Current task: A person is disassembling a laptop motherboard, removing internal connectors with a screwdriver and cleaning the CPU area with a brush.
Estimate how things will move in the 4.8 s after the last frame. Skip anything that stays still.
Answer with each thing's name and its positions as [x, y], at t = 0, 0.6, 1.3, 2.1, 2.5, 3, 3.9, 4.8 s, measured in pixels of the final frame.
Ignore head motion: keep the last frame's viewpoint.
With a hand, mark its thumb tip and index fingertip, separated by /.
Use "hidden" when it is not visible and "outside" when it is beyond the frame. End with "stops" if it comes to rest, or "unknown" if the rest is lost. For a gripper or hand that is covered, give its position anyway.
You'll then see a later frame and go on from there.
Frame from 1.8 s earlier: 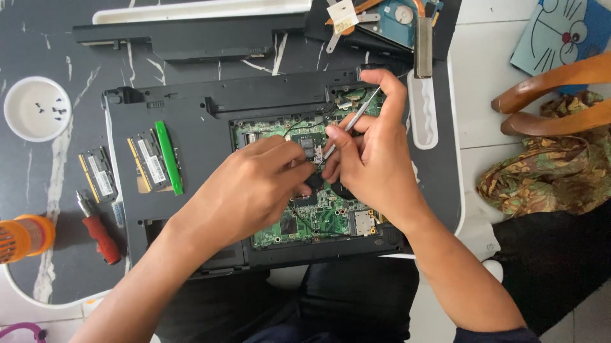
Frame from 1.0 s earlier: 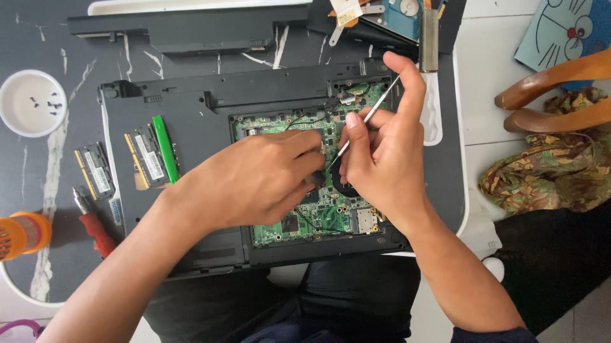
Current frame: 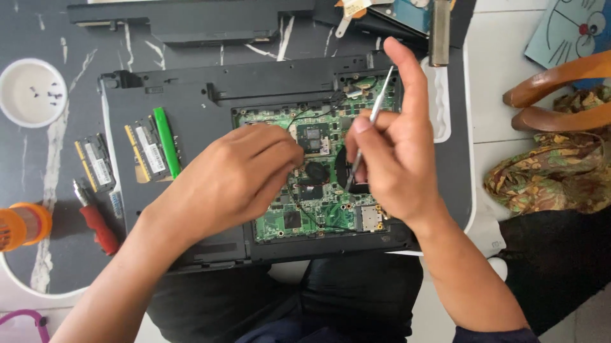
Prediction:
thin metal pry tool: [370, 124] [357, 164] [348, 166] [344, 167] [345, 166] [351, 163] [360, 169] [480, 105]
small wired circuit module: hidden [308, 170] [309, 168] [315, 170] [317, 172] [320, 175] [312, 170] [312, 172]
left hand: [287, 170]/[298, 159] [294, 202]/[292, 174] [299, 192]/[300, 170] [305, 189]/[308, 178] [306, 189]/[306, 181] [310, 196]/[310, 174] [286, 193]/[290, 174] [286, 176]/[294, 174]
right hand: [362, 122]/[395, 44] [320, 178]/[321, 171] [320, 183]/[334, 187] [330, 180]/[351, 187] [334, 183]/[359, 187] [333, 185]/[353, 180] [329, 180]/[346, 181] [510, 78]/[465, 90]

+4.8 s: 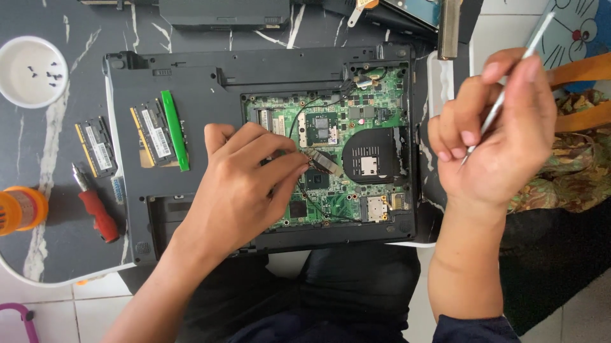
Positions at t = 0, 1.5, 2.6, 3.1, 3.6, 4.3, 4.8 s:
thin metal pry tool: [504, 95] [352, 148] [332, 161] [321, 163] [344, 154] [383, 136] [370, 155]
left hand: [298, 165]/[307, 163] [296, 168]/[302, 167] [290, 174]/[296, 165] [287, 172]/[295, 165] [288, 172]/[293, 161] [295, 173]/[300, 165] [300, 172]/[301, 157]
right hand: [536, 69]/[488, 80] [329, 142]/[324, 140] [313, 162]/[313, 154] [316, 167]/[314, 159] [321, 165]/[316, 147] [353, 151]/[356, 148] [344, 174]/[349, 168]

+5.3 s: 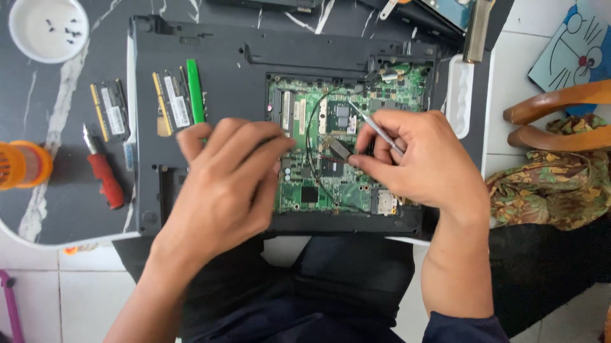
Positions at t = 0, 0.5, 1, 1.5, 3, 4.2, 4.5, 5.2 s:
thin metal pry tool: [385, 136] [400, 146] [406, 154] [403, 135] [469, 74] [451, 95] [467, 76] outside
white toothbrush: [132, 103] [132, 103] [132, 103] [132, 103] [132, 103] [124, 85] [42, 46] [463, 33]
left hand: [270, 167]/[293, 144] [274, 195]/[276, 179] [297, 241]/[287, 214] [306, 242]/[290, 214] [97, 174]/[86, 170] [105, 175]/[103, 147] [76, 184]/[45, 169] [386, 214]/[351, 152]
right hand: [355, 165]/[365, 156] [351, 154]/[393, 160] [415, 134]/[381, 171] [421, 123]/[392, 136] [459, 81]/[459, 40] [452, 88]/[436, 65] [450, 95]/[445, 84] [456, 36]/[451, 28]

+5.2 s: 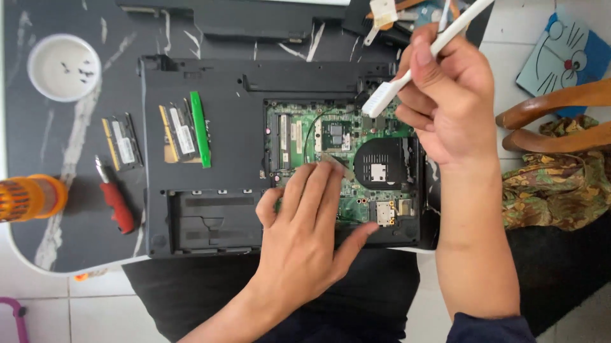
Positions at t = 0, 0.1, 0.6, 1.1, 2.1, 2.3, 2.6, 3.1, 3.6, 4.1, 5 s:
thin metal pry tool: [443, 21] [443, 20] [404, 58] [381, 98] [382, 79] [396, 71] [397, 67] [410, 76] [386, 80] [415, 72] [465, 31]
white toothbrush: [432, 50] [429, 51] [403, 75] [375, 85] [380, 74] [395, 68] [394, 71] [400, 77] [378, 78] [406, 72] [457, 66]
left hand: [374, 222]/[337, 165] [375, 222]/[338, 167] [371, 224]/[342, 177] [368, 221]/[346, 176] [366, 220]/[347, 175] [366, 220]/[346, 170] [359, 223]/[346, 175] [357, 221]/[347, 177] [356, 219]/[346, 176] [356, 216]/[346, 177] [356, 194]/[334, 150]
right hand: [422, 55]/[418, 47] [423, 47]/[416, 39] [362, 120]/[385, 92] [343, 124]/[362, 99] [340, 110]/[360, 83] [353, 100]/[376, 70] [357, 100]/[391, 35] [370, 91]/[396, 50] [347, 101]/[370, 63] [376, 89]/[404, 45] [444, 76]/[447, 34]

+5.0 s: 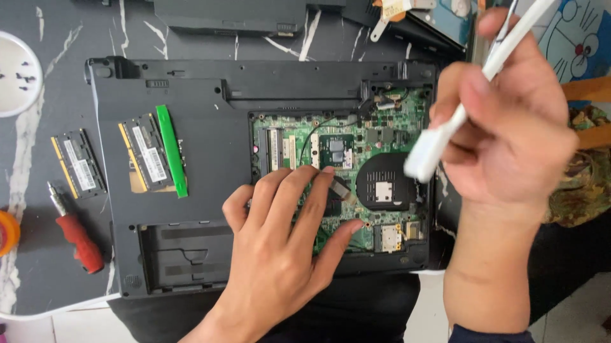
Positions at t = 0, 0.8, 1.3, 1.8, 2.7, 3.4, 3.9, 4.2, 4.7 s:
thin metal pry tool: [504, 30] [472, 58] [433, 83] [413, 91] [410, 90] [423, 82] [416, 106] [412, 111] [394, 98]
white toothbrush: [487, 74] [467, 107] [456, 86] [435, 89] [432, 87] [446, 84] [445, 99] [444, 86] [405, 67]
left hand: [358, 223]/[332, 172] [367, 212]/[353, 225] [333, 194]/[317, 172] [333, 197]/[315, 163] [334, 196]/[319, 159] [335, 194]/[318, 158] [364, 209]/[355, 161] [370, 211]/[340, 132] [364, 194]/[352, 129]
right hand: [470, 88]/[479, 32] [440, 146]/[461, 107] [397, 124]/[420, 114] [375, 129]/[396, 116] [384, 133]/[398, 117] [391, 120]/[411, 105] [382, 155]/[392, 133] [384, 150]/[389, 151] [366, 132]/[493, 16]

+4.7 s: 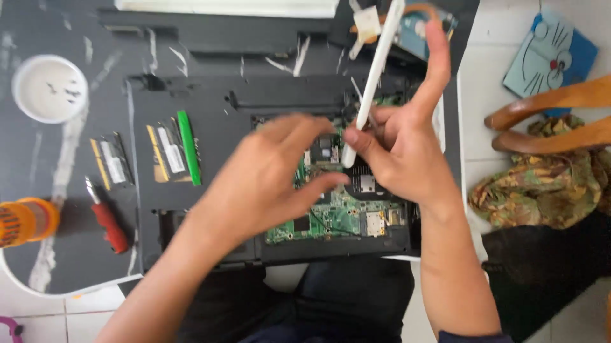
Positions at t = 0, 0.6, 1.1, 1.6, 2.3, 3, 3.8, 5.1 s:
thin metal pry tool: [365, 105] [379, 101] hidden hidden hidden [218, 140] stops
white toothbrush: [372, 81] [335, 45] [385, 129] [414, 119] [413, 87] [409, 121] stops
left hand: [343, 181]/[330, 127] [296, 115]/[292, 97] [299, 141]/[308, 130] [246, 147]/[263, 114] [231, 117]/[241, 102] [325, 168]/[316, 126] [329, 165]/[314, 128] [329, 164]/[314, 129]
right hand: [347, 135]/[432, 41] [380, 111]/[425, 92] [327, 166]/[325, 116] [364, 129]/[355, 98] [352, 130]/[362, 114] [341, 146]/[340, 121] [352, 141]/[347, 133] [357, 136]/[351, 128]

